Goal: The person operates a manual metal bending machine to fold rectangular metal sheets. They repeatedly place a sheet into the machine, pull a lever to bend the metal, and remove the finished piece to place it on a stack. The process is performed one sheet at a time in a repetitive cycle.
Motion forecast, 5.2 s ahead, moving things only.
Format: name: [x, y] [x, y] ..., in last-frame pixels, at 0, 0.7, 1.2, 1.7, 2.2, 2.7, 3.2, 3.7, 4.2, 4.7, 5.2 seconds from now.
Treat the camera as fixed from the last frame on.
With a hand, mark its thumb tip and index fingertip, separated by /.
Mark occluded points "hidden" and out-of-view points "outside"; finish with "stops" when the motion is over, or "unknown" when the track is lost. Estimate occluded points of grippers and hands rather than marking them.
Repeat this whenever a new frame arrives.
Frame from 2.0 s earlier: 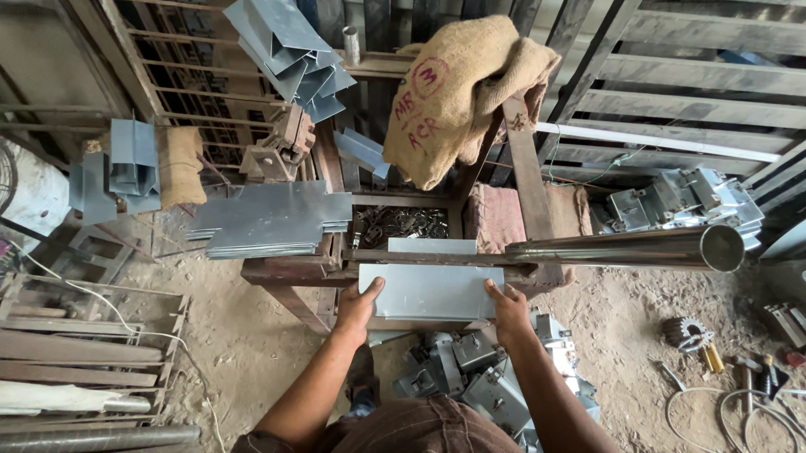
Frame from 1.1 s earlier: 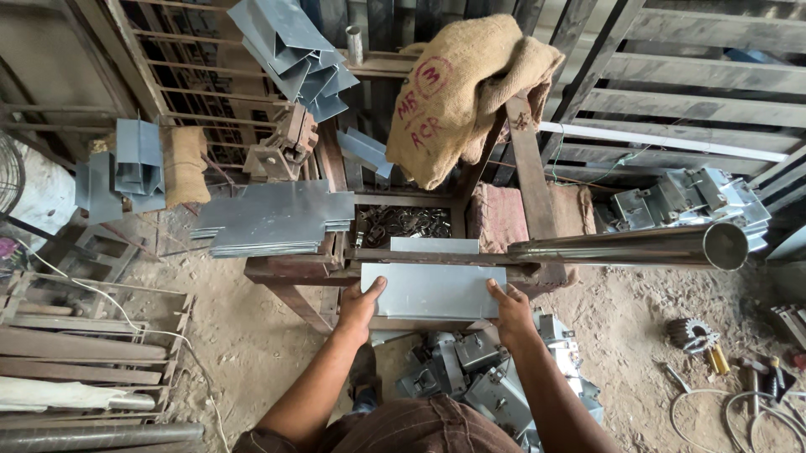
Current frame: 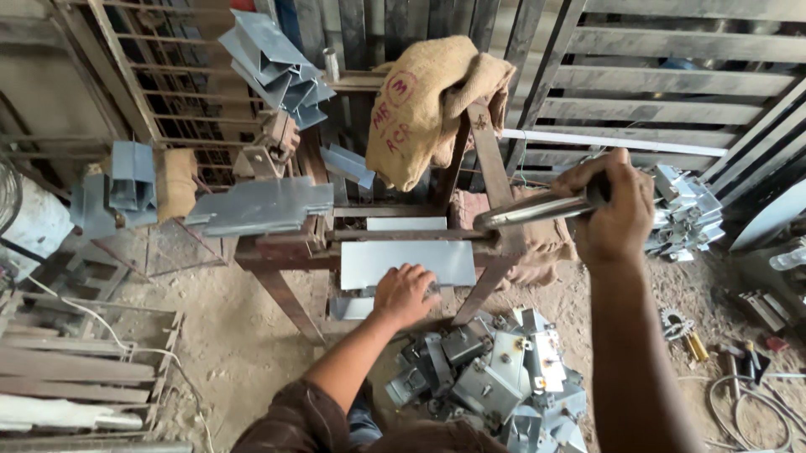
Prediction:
folded metal sheet: [407, 257] [410, 259] [411, 260] [412, 259] [411, 259] [412, 231] [409, 220] [407, 224] [402, 237] [433, 240] [420, 254]
steel pipe lever: [548, 205] [518, 312] [502, 310] [509, 320] [511, 319] [549, 209] [505, 122] stops
left hand: [441, 297]/[431, 278] [445, 284]/[430, 275] [449, 280]/[431, 271] [446, 278]/[433, 271] [446, 279]/[433, 271] [444, 252]/[436, 211] [447, 223]/[434, 196] [427, 241]/[439, 201] [424, 253]/[433, 206] [406, 253]/[408, 218] [395, 301]/[402, 302]
right hand: [629, 154]/[588, 180] [522, 386]/[530, 394] [499, 411]/[506, 362] [512, 395]/[530, 360] [515, 401]/[535, 361] [588, 215]/[551, 211] [479, 222]/[494, 203] [464, 250]/[468, 248] [451, 268]/[464, 283] [439, 278]/[424, 274] [418, 307]/[407, 297]

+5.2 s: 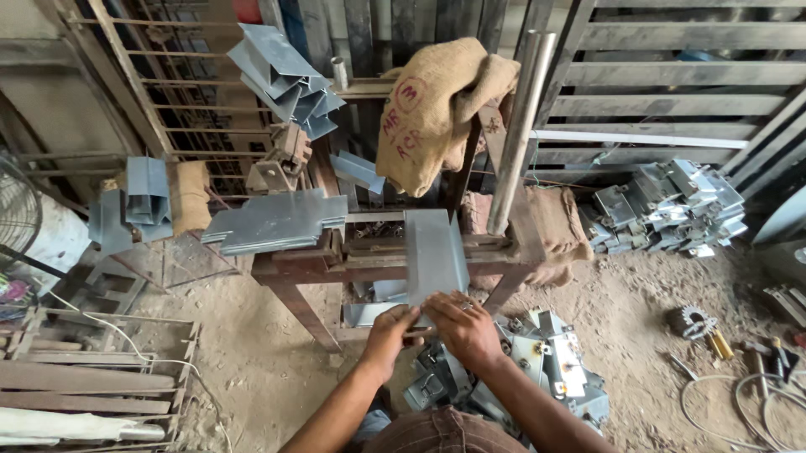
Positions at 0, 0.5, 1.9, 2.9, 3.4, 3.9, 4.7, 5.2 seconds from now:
folded metal sheet: [435, 262] [431, 268] [436, 291] [421, 224] [426, 221] [422, 220] [424, 264] [421, 269]
steel pipe lever: [519, 132] [519, 132] [519, 132] [519, 132] [519, 132] [512, 125] [526, 333] [514, 323]
left hand: [411, 310]/[418, 311] [411, 317]/[418, 321] [423, 296]/[439, 269] [407, 240]/[413, 213] [412, 225]/[411, 201] [428, 232]/[414, 194] [431, 286]/[424, 269] [439, 292]/[432, 282]
right hand: [435, 317]/[424, 307] [496, 374]/[493, 366] [518, 287]/[475, 300] [388, 264]/[420, 219] [404, 260]/[413, 219] [508, 126]/[545, 104] [545, 376]/[546, 356] [509, 403]/[538, 363]

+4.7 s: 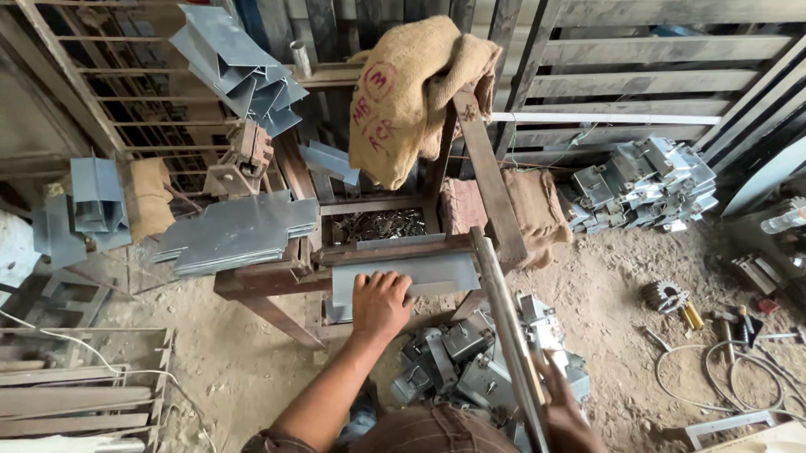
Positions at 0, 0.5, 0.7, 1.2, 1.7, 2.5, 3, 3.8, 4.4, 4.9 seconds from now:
folded metal sheet: [405, 274] [403, 279] [402, 278] [404, 278] [402, 278] [401, 258] [407, 233] [398, 280] [405, 265] [403, 269]
steel pipe lever: [514, 342] [501, 328] [499, 325] [501, 325] [499, 323] [542, 302] [497, 127] stops
left hand: [414, 298]/[406, 281] [424, 303]/[415, 292] [424, 299]/[415, 290] [426, 300]/[416, 290] [426, 298]/[416, 289] [428, 286]/[435, 242] [432, 241]/[408, 205] [405, 309]/[406, 260] [374, 299]/[382, 301] [390, 318]/[398, 321]
right hand: [536, 385]/[535, 362] [499, 408]/[527, 365] [497, 405]/[523, 366] [499, 406]/[524, 368] [496, 399]/[525, 367] [580, 314]/[554, 310] [468, 249]/[485, 230] [451, 338]/[446, 323] [415, 312]/[398, 308] [449, 348]/[448, 337]

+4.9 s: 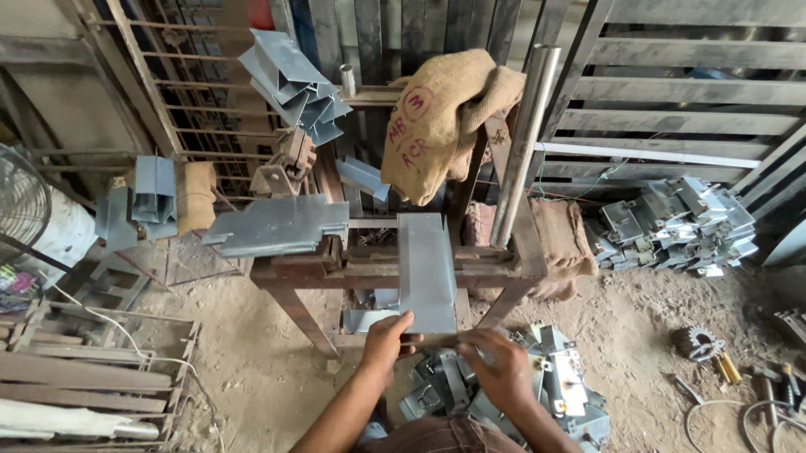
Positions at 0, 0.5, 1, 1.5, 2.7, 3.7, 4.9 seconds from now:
folded metal sheet: [426, 272] [442, 296] [464, 315] [466, 333] [390, 230] stops
left hand: [409, 315]/[416, 320] [438, 348]/[442, 356] [386, 397]/[388, 396] [378, 385]/[381, 386] [251, 303]/[249, 294] [314, 274]/[316, 264] [208, 240]/[199, 223]
right hand: [463, 347]/[463, 336] [484, 349]/[466, 330] [504, 371]/[487, 350] [517, 384]/[500, 364] [454, 366]/[455, 365] [439, 374]/[439, 378] [332, 245]/[337, 233]

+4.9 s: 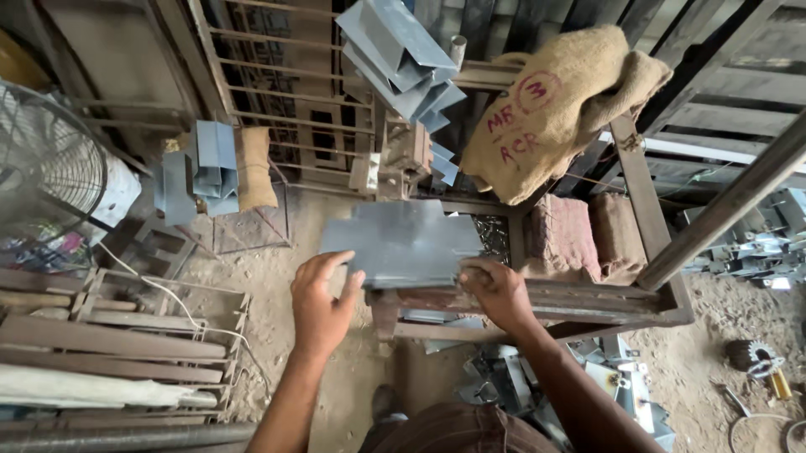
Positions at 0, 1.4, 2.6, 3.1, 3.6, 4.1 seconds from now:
flat notched metal sheet: [401, 243] [427, 219] [560, 372] stops
left hand: [358, 273]/[349, 252] [394, 220]/[394, 212] [452, 340]/[471, 347] [516, 366]/[513, 360] [514, 359]/[515, 355] [520, 363]/[516, 371]
right hand: [464, 279]/[466, 264] [482, 223]/[484, 220] [600, 413]/[585, 401] [598, 393]/[583, 383] [613, 380]/[593, 375] [601, 377]/[588, 380]

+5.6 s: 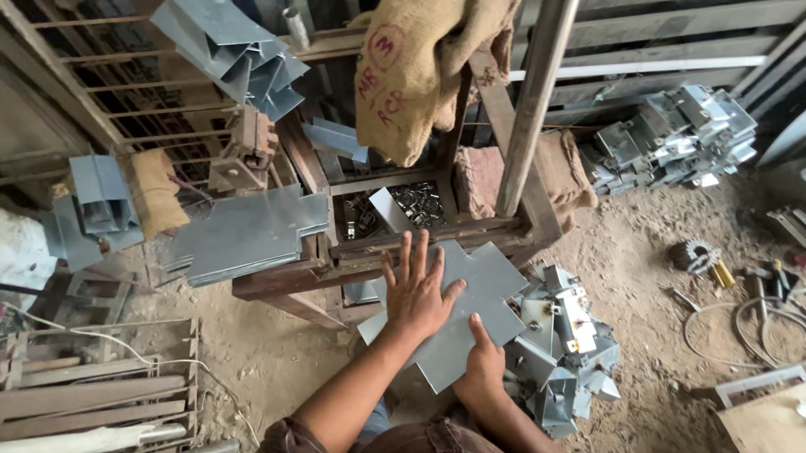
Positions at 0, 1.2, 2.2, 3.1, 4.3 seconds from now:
flat notched metal sheet: [447, 312] [452, 310] [442, 305] [449, 285] [433, 279]
left hand: [464, 279]/[439, 245] [453, 290]/[444, 272] [372, 318]/[392, 317] [384, 269]/[394, 274] [377, 268]/[380, 269]
right hand: [474, 314]/[466, 316] [479, 314]/[467, 313] [477, 320]/[462, 316] [468, 301]/[455, 301] [482, 259]/[482, 262]

